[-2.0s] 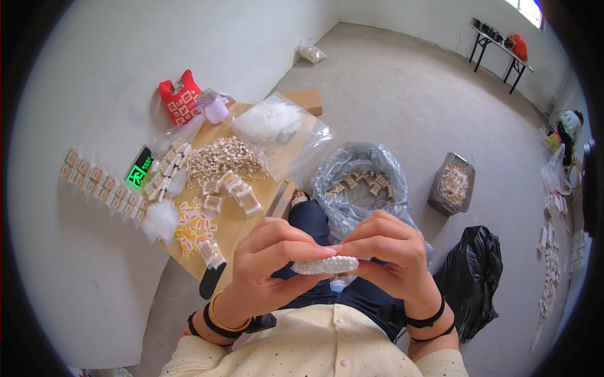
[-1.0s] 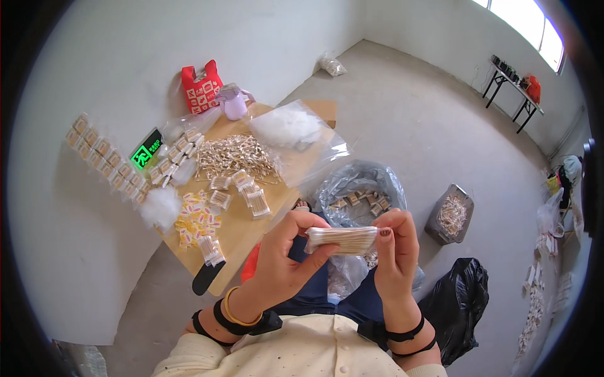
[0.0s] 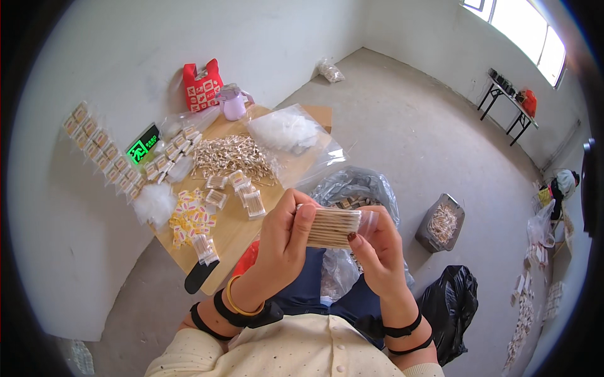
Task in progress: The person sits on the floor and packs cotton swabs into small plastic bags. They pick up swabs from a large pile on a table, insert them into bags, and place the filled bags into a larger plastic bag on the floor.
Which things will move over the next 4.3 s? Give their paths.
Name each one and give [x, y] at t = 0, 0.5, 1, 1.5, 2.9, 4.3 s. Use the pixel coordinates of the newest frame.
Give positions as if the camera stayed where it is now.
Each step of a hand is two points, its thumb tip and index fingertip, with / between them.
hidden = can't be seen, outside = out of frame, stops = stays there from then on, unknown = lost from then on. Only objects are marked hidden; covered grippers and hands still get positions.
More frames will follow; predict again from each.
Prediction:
clear bag of cotton swabs: [330, 227] [334, 232] [339, 228] [339, 227] [370, 243] [370, 247]
left hand: [309, 203]/[314, 212] [321, 217]/[320, 211] [328, 225]/[326, 204] [329, 230]/[325, 204] [355, 250]/[361, 233] [352, 254]/[356, 244]
right hand: [350, 235]/[351, 220] [360, 236]/[359, 226] [365, 233]/[373, 220] [369, 229]/[376, 218] [382, 246]/[386, 227] [382, 253]/[387, 239]

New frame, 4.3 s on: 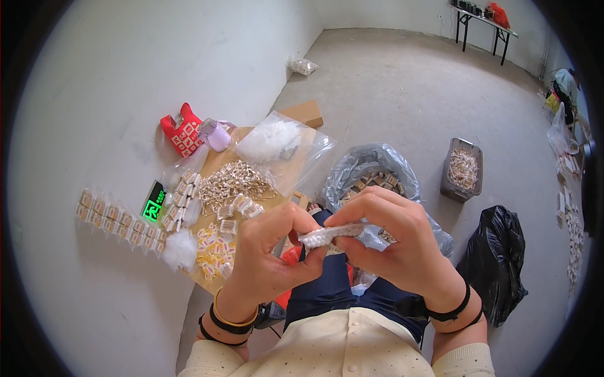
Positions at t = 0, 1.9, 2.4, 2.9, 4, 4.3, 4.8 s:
clear bag of cotton swabs: [330, 237] [337, 227] [339, 226] [336, 221] [337, 217] [336, 218] [334, 213]
left hand: [320, 248]/[316, 237] [325, 225]/[323, 212] [324, 225]/[325, 215] [321, 216]/[318, 210] [321, 212]/[313, 198] [321, 212]/[310, 198] [331, 220]/[311, 198]
right hand: [345, 240]/[340, 225] [349, 216]/[344, 199] [348, 213]/[344, 202] [346, 209]/[341, 194] [341, 200]/[341, 191] [339, 200]/[335, 190] [335, 200]/[329, 185]

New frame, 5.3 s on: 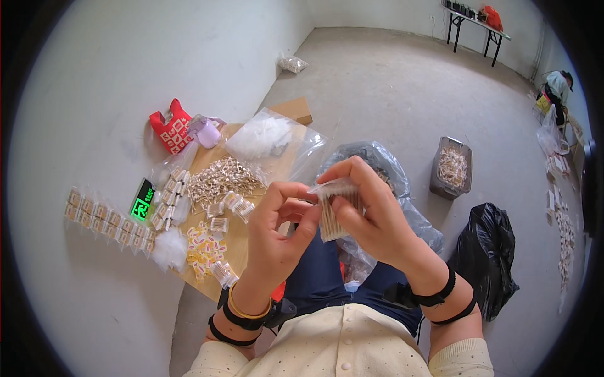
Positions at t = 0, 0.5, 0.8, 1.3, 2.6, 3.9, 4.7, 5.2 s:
clear bag of cotton swabs: [334, 209] [326, 203] [318, 203] [291, 198] [237, 223] [243, 236] [246, 237] [250, 217]
small clear plastic bag: [224, 273] [224, 273] [224, 273] [224, 273] [224, 273] [224, 273] [224, 273] [210, 245]
bundle of cotton swabs: [224, 273] [224, 273] [224, 273] [224, 273] [224, 273] [224, 273] [224, 273] [212, 245]
left hand: [322, 214]/[308, 194] [333, 217]/[324, 208] [318, 215]/[316, 201] [252, 189]/[268, 182] [209, 220]/[233, 221] [223, 241]/[242, 242] [250, 260]/[260, 256] [217, 245]/[208, 232]
right hand: [339, 200]/[331, 179] [338, 193]/[324, 178] [330, 188]/[323, 175] [310, 203]/[302, 170] [224, 201]/[237, 211] [225, 225]/[234, 226] [235, 229]/[242, 228] [233, 237]/[227, 231]

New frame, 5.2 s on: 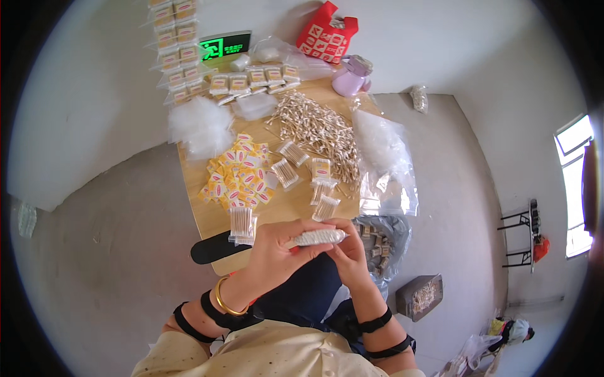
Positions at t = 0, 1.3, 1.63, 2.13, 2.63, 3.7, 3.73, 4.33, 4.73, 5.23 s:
small clear plastic bag: [316, 238] [378, 291] [396, 280] [396, 274] [396, 289] [410, 285] [411, 283] [389, 257] [371, 239] [346, 225]
bundle of cotton swabs: [316, 238] [377, 289] [396, 276] [393, 270] [395, 281] [409, 282] [410, 280] [386, 255] [370, 238] [347, 225]
left hand: [326, 247]/[329, 224] [362, 293]/[375, 279] [382, 293]/[376, 289] [392, 283]/[387, 285] [399, 294]/[390, 294] [419, 270]/[407, 268] [416, 267]/[406, 268] [387, 229]/[372, 246] [368, 215]/[352, 231] [338, 200]/[329, 215]
right hand: [329, 240]/[326, 225] [389, 302]/[404, 284] [410, 276]/[405, 263] [390, 298]/[406, 288] [397, 302]/[402, 299] [435, 273]/[427, 270] [437, 271]/[428, 268] [424, 250]/[411, 248] [401, 234]/[392, 233] [379, 219]/[365, 222]

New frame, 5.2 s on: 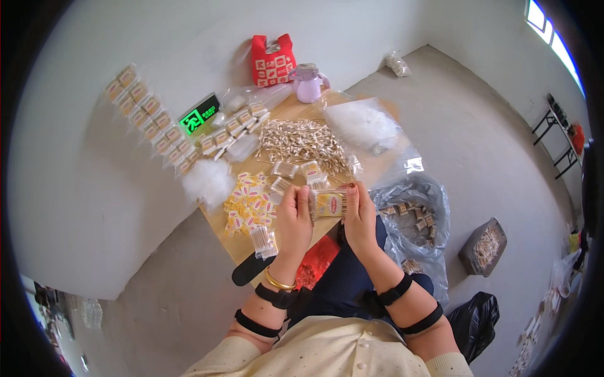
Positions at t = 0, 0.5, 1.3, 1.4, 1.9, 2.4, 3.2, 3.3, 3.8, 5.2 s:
small clear plastic bag: [327, 204] [316, 208] [290, 209] [283, 210] [250, 204] [237, 206] hidden hidden hidden hidden
bundle of cotton swabs: [329, 204] [323, 208] [308, 208] [309, 206] [299, 186] [342, 197] [450, 243] [457, 259] hidden hidden
clear bag of cotton swabs: [263, 240] [263, 240] [263, 240] [263, 240] [263, 240] [263, 240] [263, 240] [263, 240] [262, 242] [366, 269]
left hand: [306, 187]/[309, 202] [297, 194]/[297, 203] [271, 198]/[274, 206] [266, 200]/[269, 208] [236, 194]/[237, 202] [226, 195]/[225, 201] [236, 221]/[226, 215] [242, 224]/[232, 218] [255, 238]/[241, 237] [357, 265]/[352, 248]
right hand: [351, 186]/[346, 195] [337, 186]/[331, 196] [318, 187]/[312, 198] [318, 185]/[313, 196] [306, 172]/[309, 179] [351, 179]/[352, 186] [467, 236]/[456, 241] [473, 251]/[463, 256] [450, 282]/[450, 285] [369, 273]/[368, 255]

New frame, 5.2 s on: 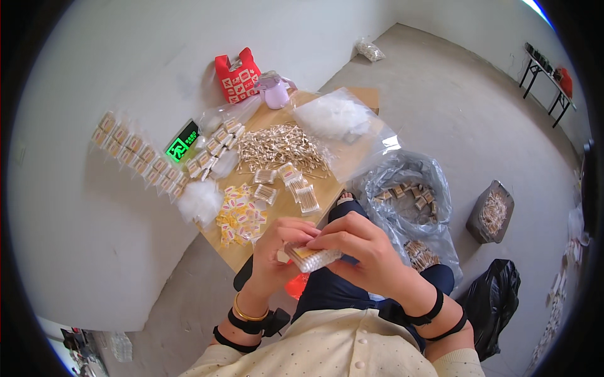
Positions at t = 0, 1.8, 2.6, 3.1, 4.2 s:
clear bag of cotton swabs: [312, 256] [278, 214] [262, 223] [255, 248] [276, 213]
left hand: [320, 255]/[308, 239] [275, 218]/[276, 204] [248, 212]/[268, 219] [244, 245]/[261, 244] [272, 215]/[266, 201]
right hand: [327, 261]/[315, 243] [299, 183]/[305, 198] [264, 206]/[274, 211] [277, 221]/[284, 222] [301, 198]/[300, 207]

